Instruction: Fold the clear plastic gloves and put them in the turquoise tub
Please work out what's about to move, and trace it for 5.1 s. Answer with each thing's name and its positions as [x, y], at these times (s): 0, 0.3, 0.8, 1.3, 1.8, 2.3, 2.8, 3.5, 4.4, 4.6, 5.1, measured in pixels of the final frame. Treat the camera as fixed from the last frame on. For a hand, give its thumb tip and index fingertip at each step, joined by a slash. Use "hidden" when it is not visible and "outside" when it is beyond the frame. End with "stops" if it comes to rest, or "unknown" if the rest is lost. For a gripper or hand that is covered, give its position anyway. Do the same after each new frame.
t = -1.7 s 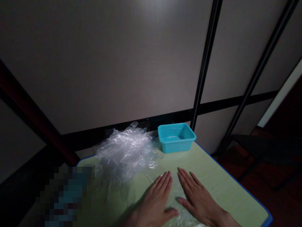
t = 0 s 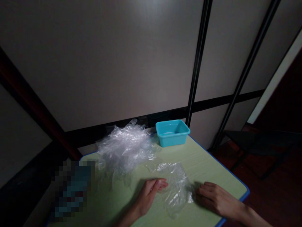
clear plastic glove: [176, 188] [175, 188] [175, 187] [172, 186] [172, 182] [171, 174] [171, 173] [170, 173] [175, 174] [171, 172] [170, 173]
left hand: [160, 180]/[166, 182] [160, 180]/[167, 183] [159, 179]/[165, 182] [159, 179]/[166, 182] [159, 179]/[163, 180] [157, 177]/[159, 172] [158, 181]/[154, 167] [156, 180]/[154, 167] [185, 187]/[174, 164] [176, 186]/[169, 165] [173, 186]/[166, 164]
right hand: [200, 199]/[200, 202] [201, 197]/[195, 197] [199, 200]/[195, 202] [195, 190]/[193, 193] [193, 188]/[188, 188] [187, 172]/[186, 172] [184, 166]/[182, 158] [175, 184]/[171, 163] [176, 177]/[170, 163] [176, 178]/[171, 162] [177, 175]/[172, 161]

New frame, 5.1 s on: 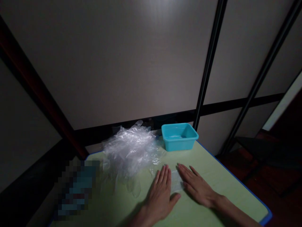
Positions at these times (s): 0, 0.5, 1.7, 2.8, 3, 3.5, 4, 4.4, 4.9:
clear plastic glove: [176, 181] [179, 179] [177, 190] [174, 181] [173, 181] [171, 181] [174, 181] [174, 180] [176, 175]
left hand: [178, 195]/[171, 170] [177, 197]/[174, 173] outside/[182, 209] [166, 187]/[161, 167] [167, 186]/[161, 167] [163, 188]/[164, 171] [175, 216]/[175, 181] [167, 205]/[169, 176] [170, 178]/[173, 181]
right hand: [183, 184]/[178, 167] [187, 170]/[179, 164] [193, 204]/[196, 208] [181, 165]/[179, 167] [178, 185]/[173, 171] [176, 200]/[169, 172] unknown

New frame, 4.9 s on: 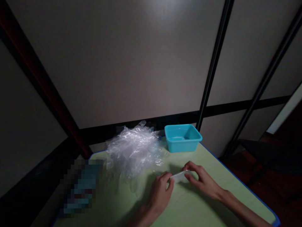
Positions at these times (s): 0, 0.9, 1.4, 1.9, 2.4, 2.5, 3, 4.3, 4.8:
clear plastic glove: [180, 177] [184, 126] [179, 137] [174, 142] [174, 143] [174, 143] [175, 139] stops
left hand: [173, 179]/[176, 182] [172, 141]/[169, 146] [172, 146]/[170, 150] stops
right hand: [186, 175]/[185, 175] [185, 125]/[186, 122] [180, 136]/[179, 136] [174, 141]/[171, 140] [176, 144]/[173, 141] [175, 143]/[174, 141] [175, 139]/[174, 140] [185, 135]/[181, 136] [163, 161]/[158, 160]

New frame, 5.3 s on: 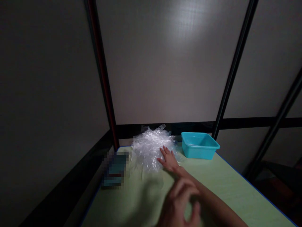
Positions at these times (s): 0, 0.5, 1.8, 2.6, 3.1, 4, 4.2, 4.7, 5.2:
clear plastic glove: hidden [156, 163] [196, 183] [200, 189] [201, 191] [202, 192] [205, 194] [215, 204] [209, 199]
left hand: [179, 192]/[182, 178] [155, 151]/[155, 148] [175, 191]/[192, 193] [204, 221]/[206, 204] [202, 222]/[209, 205] outside/[241, 221] outside [197, 211]/[203, 191] [205, 188]/[202, 170]
right hand: [158, 159]/[160, 148] [162, 158]/[160, 153] [211, 176]/[199, 178] [185, 182]/[178, 175] [203, 188]/[194, 164] [195, 174]/[190, 172] [195, 175]/[189, 172] [212, 181]/[204, 166] [202, 174]/[195, 165]

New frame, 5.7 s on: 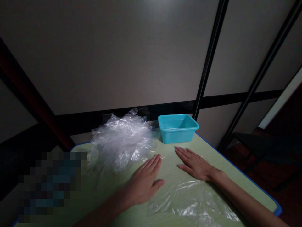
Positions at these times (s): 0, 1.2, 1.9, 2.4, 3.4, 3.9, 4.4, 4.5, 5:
clear plastic glove: [186, 189] [185, 188] [187, 182] [187, 178] [186, 180] stops
left hand: [162, 181]/[163, 161] [153, 166]/[160, 164] [166, 168]/[168, 155] [160, 163]/[166, 157] [159, 164]/[165, 159] [159, 163]/[164, 157] [159, 164]/[164, 155] [158, 164]/[162, 152] [160, 165]/[167, 153]
right hand: [180, 168]/[175, 150] [183, 164]/[177, 149] [184, 158]/[179, 147] [189, 149]/[186, 147] [187, 150]/[183, 147] [186, 149]/[183, 146] [187, 148]/[183, 144] [189, 146]/[184, 141] [193, 156]/[185, 148]

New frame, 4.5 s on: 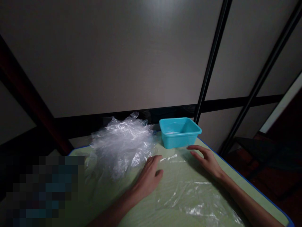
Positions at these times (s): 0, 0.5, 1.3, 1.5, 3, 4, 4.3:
clear plastic glove: [189, 188] [189, 191] [190, 191] [190, 191] [192, 189] [198, 186] [196, 185]
left hand: [159, 170]/[164, 158] [161, 172]/[169, 159] [163, 172]/[166, 166] [162, 172]/[165, 161] [171, 184]/[170, 159] [181, 205]/[189, 189] [182, 207]/[194, 196]
right hand: [191, 152]/[187, 147] [196, 162]/[187, 154] unknown

